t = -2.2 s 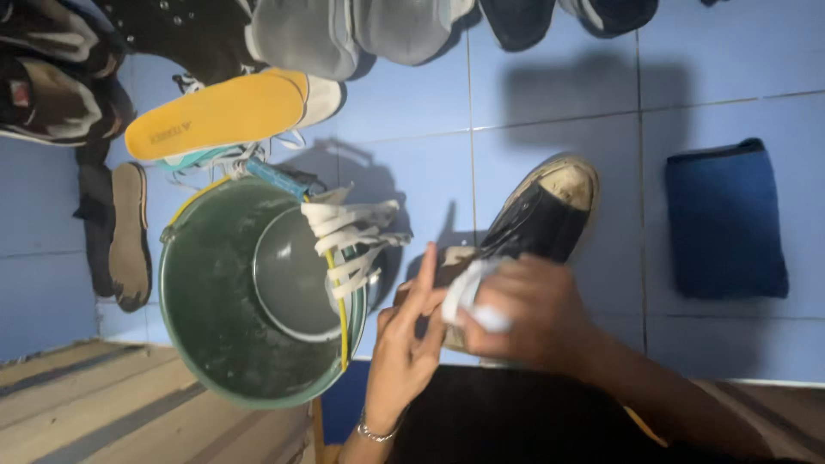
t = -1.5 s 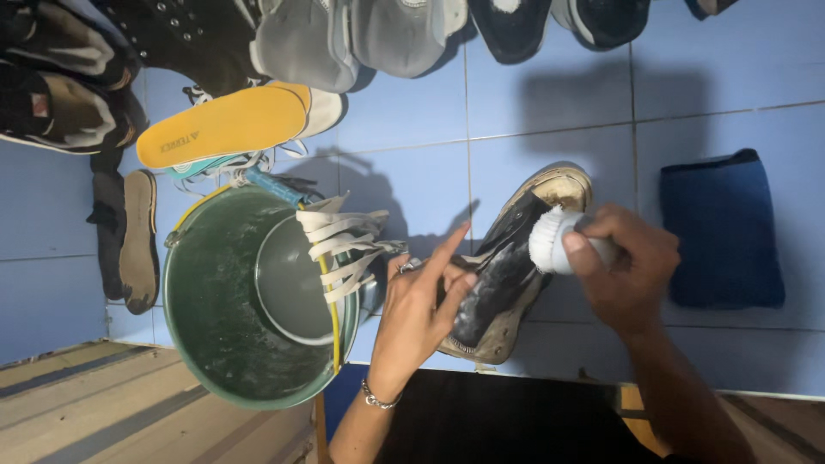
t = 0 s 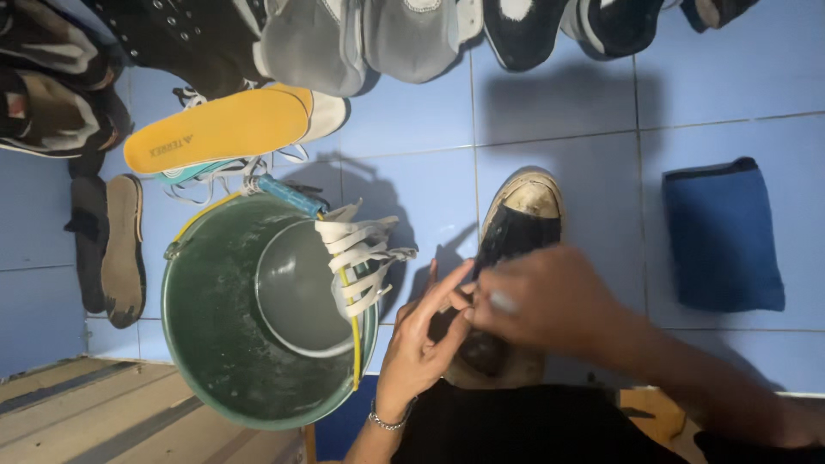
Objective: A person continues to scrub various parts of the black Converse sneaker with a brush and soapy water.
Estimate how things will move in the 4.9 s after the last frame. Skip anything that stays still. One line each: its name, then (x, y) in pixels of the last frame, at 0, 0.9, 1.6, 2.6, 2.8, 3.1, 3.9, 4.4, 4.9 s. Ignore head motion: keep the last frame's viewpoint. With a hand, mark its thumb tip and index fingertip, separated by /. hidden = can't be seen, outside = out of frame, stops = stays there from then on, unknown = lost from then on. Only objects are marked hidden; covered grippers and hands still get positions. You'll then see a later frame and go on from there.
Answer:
black Converse sneaker with dirty white toe cap: (513, 264) (496, 287) (498, 289) (507, 291) (510, 287) (511, 289) (511, 287) (535, 252) (520, 246)
white scrub brush: (498, 300) (496, 243) (486, 252) (556, 227) (562, 231) (554, 253) (574, 275) (589, 267) (576, 273)
left hand: (468, 320)/(470, 271) (465, 326)/(442, 264) (464, 321)/(436, 258) (462, 368)/(498, 302) (490, 339)/(490, 322) (478, 314)/(463, 321) (459, 308)/(458, 270) (501, 321)/(524, 291) (461, 274)/(498, 259)
right hand: (483, 302)/(511, 316) (486, 233)/(510, 253) (481, 265)/(512, 269) (572, 218)/(589, 246) (576, 225)/(587, 248) (562, 252)/(568, 267) (556, 248)/(591, 273) (583, 239)/(621, 271) (560, 315)/(572, 288)

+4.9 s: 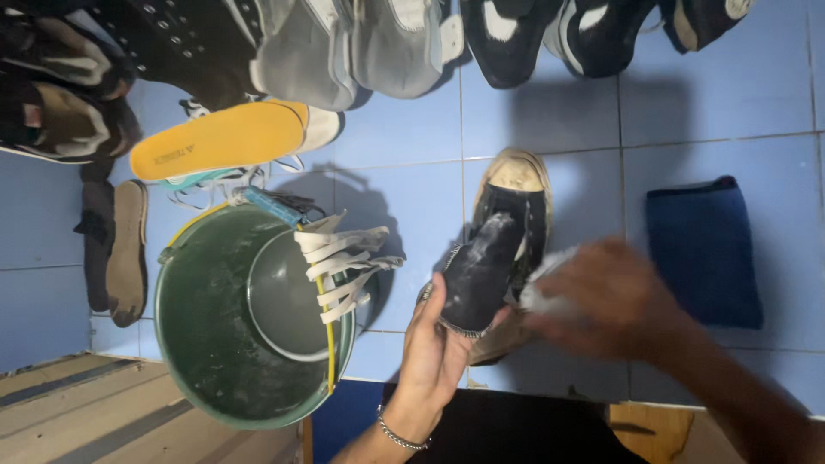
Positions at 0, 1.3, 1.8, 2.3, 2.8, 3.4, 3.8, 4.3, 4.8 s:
black Converse sneaker with dirty white toe cap: (496, 258) (475, 264) (479, 255) (479, 261) (471, 273) (478, 247) (469, 269) (476, 257) (470, 258)
white scrub brush: (547, 286) (495, 266) (498, 288) (503, 253) (466, 270) (430, 281) (480, 246) (548, 222) (525, 234)
left hand: (437, 284)/(476, 270) (409, 286)/(455, 255) (409, 287)/(449, 257) (411, 291)/(445, 253) (407, 294)/(455, 262) (385, 295)/(461, 275) (410, 301)/(456, 267) (471, 309)/(481, 286) (415, 256)/(440, 256)
right hand: (530, 328)/(542, 301) (480, 280)/(491, 279) (502, 293)/(536, 310) (497, 254)/(492, 268) (447, 272)/(459, 273) (416, 315)/(452, 337) (499, 252)/(495, 250) (586, 189)/(579, 232) (564, 197)/(547, 238)

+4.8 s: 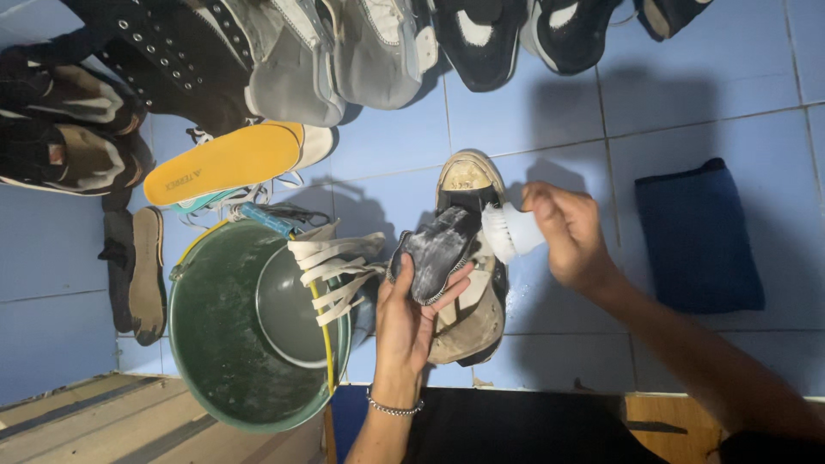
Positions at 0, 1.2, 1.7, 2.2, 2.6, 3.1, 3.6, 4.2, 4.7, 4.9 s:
black Converse sneaker with dirty white toe cap: (462, 258) (447, 263) (455, 261) (458, 259) (492, 273) (490, 290) (485, 291) (469, 267) stops
white scrub brush: (513, 231) (476, 263) (513, 215) (513, 215) (541, 263) (583, 334) (500, 346) (491, 350) (493, 297) (500, 319)
left hand: (408, 259)/(433, 258) (414, 297)/(441, 271) (422, 305)/(443, 292) (436, 296)/(446, 275) (478, 249)/(497, 233) (486, 275)/(476, 287) (460, 267)/(471, 267) (443, 247)/(458, 245) (437, 238)/(457, 233) (431, 241)/(445, 236)
right hand: (542, 192)/(532, 233) (454, 249)/(482, 272) (463, 186)/(456, 148) (512, 204)/(554, 211) (563, 346)/(601, 366) (567, 364)/(577, 308) (519, 349)/(488, 349) (506, 362)/(489, 353) (508, 315)/(499, 291) (503, 340)/(495, 310)

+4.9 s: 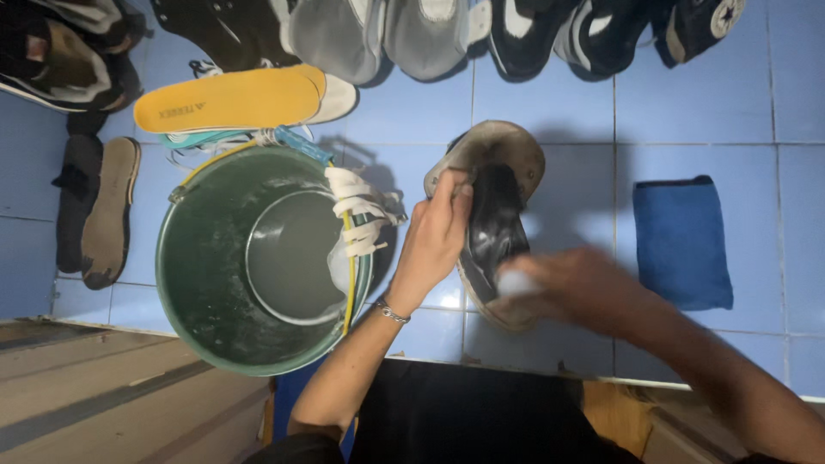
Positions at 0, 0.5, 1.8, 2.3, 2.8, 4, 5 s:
black Converse sneaker with dirty white toe cap: (494, 224) (492, 237) (531, 280) (541, 271) (505, 257) (498, 259) (501, 245)
white scrub brush: (518, 284) (515, 290) (652, 235) (525, 323) (583, 212) (550, 210) (486, 268)
left hand: (464, 197)/(476, 197) (489, 203)/(484, 196) (511, 303)/(507, 301) (492, 284)/(500, 291) (476, 277)/(486, 285) (464, 309)/(441, 328) (455, 280)/(448, 304)
right hand: (510, 310)/(504, 281) (514, 314)/(505, 287) (628, 246)/(661, 220) (544, 265)/(564, 236) (544, 222)/(564, 199) (527, 238)/(544, 201) (450, 351)/(453, 326)

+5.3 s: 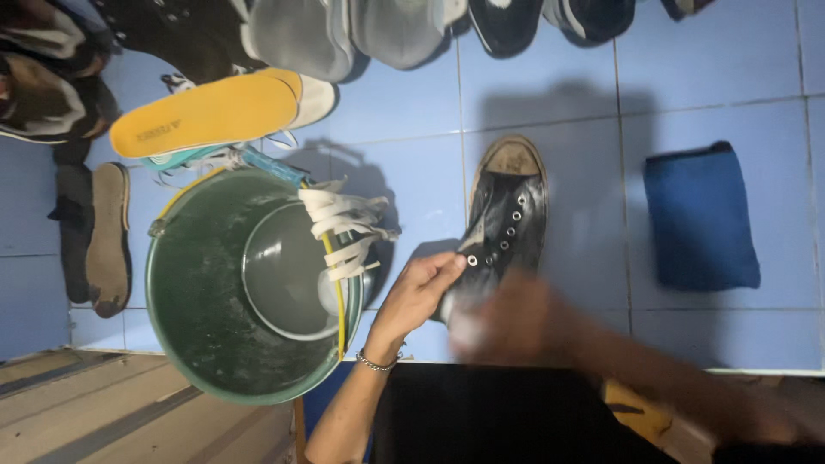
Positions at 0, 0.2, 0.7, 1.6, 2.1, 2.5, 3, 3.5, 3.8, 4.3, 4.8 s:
black Converse sneaker with dirty white toe cap: (496, 238) (496, 239) (488, 251) (464, 282) (476, 285) (474, 280) (472, 269) (477, 260) (484, 257) stops
white scrub brush: (467, 327) (490, 262) (511, 264) (529, 168) (440, 218) (436, 157) (481, 162) (486, 138) (464, 154) (465, 154) (497, 149)
left hand: (461, 266)/(462, 288) (458, 265)/(457, 288) (463, 309)/(437, 333) (437, 315)/(439, 279) (477, 314)/(453, 254) (471, 307)/(453, 252) (464, 305)/(454, 248) (457, 293)/(465, 237) (462, 289)/(470, 236) (471, 283)/(469, 233) (473, 285)/(487, 237)
right hand: (458, 324)/(458, 294) (480, 285)/(483, 255) (504, 292)/(512, 258) (519, 182)/(528, 154) (422, 247)/(420, 224) (418, 168)/(432, 154) (471, 172)/(490, 153) (472, 147)/(497, 135) (459, 181)/(456, 144) (455, 170)/(467, 147) (492, 157)/(509, 148)

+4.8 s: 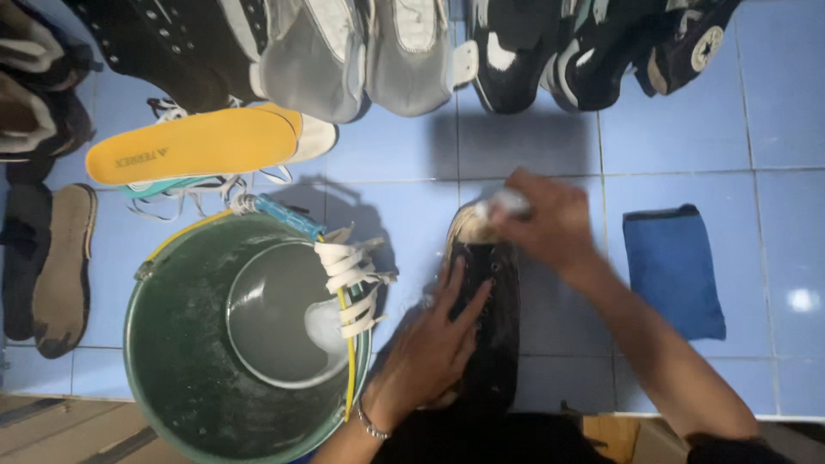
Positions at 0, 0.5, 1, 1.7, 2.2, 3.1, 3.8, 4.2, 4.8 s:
black Converse sneaker with dirty white toe cap: (487, 307) (489, 315) (489, 325) (490, 320) (491, 317) (492, 323) (485, 315) stops
white scrub brush: (500, 205) (449, 195) (451, 219) (441, 226) (530, 230) (454, 201) (505, 264) (499, 300) (504, 286)
left hand: (475, 336)/(490, 289) (473, 347)/(494, 309) (475, 356)/(495, 316) (478, 352)/(490, 316) (477, 351)/(492, 315) (473, 347)/(490, 312) (465, 347)/(481, 294) (463, 340)/(469, 279) (472, 342)/(462, 272)
right hand: (495, 212)/(511, 204) (436, 208)/(469, 202) (420, 227)/(443, 209) (425, 248)/(453, 236) (530, 226)/(546, 216) (440, 228)/(441, 205) (495, 288)/(518, 266) (481, 321)/(500, 302) (481, 320)/(501, 307)

